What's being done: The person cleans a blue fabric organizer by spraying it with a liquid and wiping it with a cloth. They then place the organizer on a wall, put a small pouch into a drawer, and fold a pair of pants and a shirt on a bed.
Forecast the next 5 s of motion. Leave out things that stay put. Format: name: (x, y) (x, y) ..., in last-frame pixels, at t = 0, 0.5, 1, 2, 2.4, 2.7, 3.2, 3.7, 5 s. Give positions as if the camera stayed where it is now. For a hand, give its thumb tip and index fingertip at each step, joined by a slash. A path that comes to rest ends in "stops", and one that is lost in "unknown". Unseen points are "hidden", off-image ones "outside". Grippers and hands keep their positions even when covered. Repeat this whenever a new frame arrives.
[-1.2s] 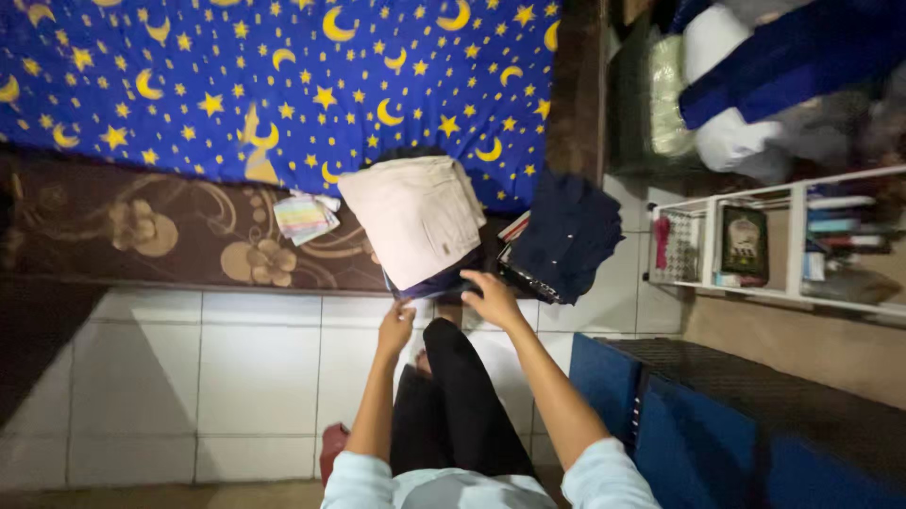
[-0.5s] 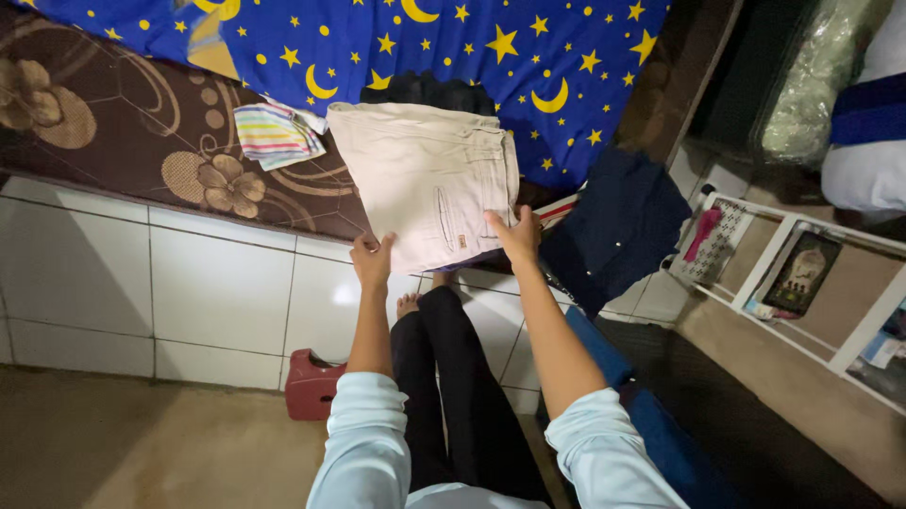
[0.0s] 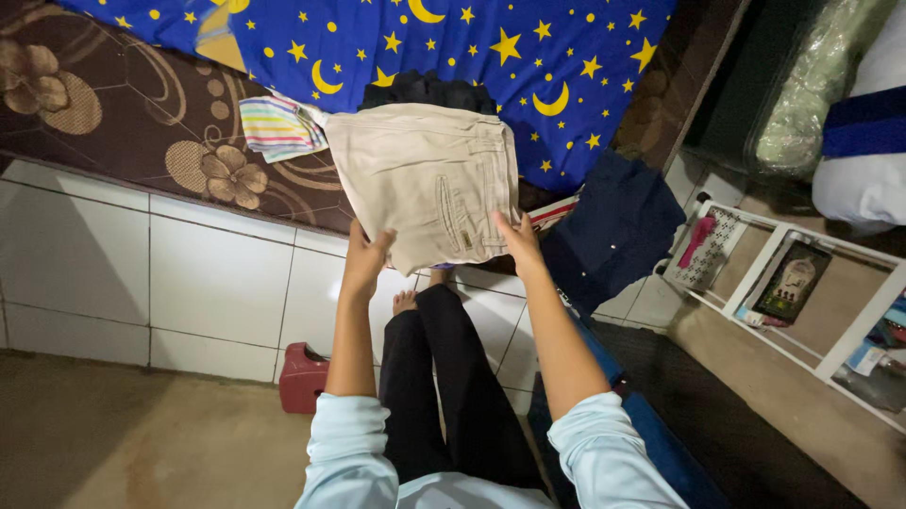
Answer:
folded beige pants: (428, 184) (420, 215) (423, 287) outside outside outside outside outside outside
left hand: (390, 231)/(377, 214) (380, 263)/(361, 224) (373, 325)/(366, 279) outside outside outside outside outside (621, 498)/(619, 457)
right hand: (494, 216)/(508, 209) (498, 228)/(489, 223) (495, 290)/(488, 250) outside outside outside outside outside outside

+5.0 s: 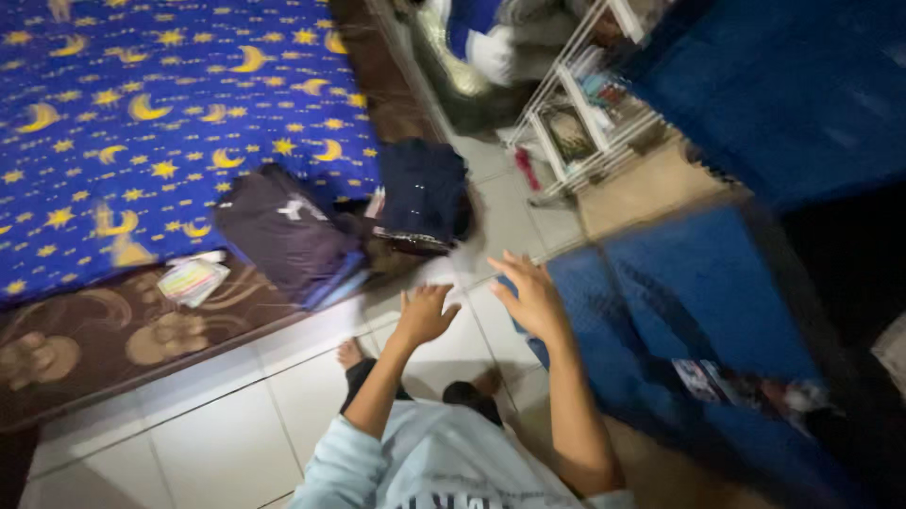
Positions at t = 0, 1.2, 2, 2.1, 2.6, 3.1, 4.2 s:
black T-shirt with white logo: (283, 233) (290, 223) (282, 217) (277, 220) (296, 237) (299, 227) (299, 221)
left hand: (458, 307)/(450, 283) (313, 282)/(296, 288) (273, 249)/(266, 237) (252, 244)/(246, 229) (301, 294)/(290, 276) (312, 291)/(309, 280) (317, 282)/(307, 272)
right hand: (493, 292)/(492, 264) (365, 244)/(380, 231) (359, 231)/(343, 206) (350, 222)/(333, 197) (382, 249)/(371, 218) (385, 247)/(376, 229) (383, 243)/(380, 218)

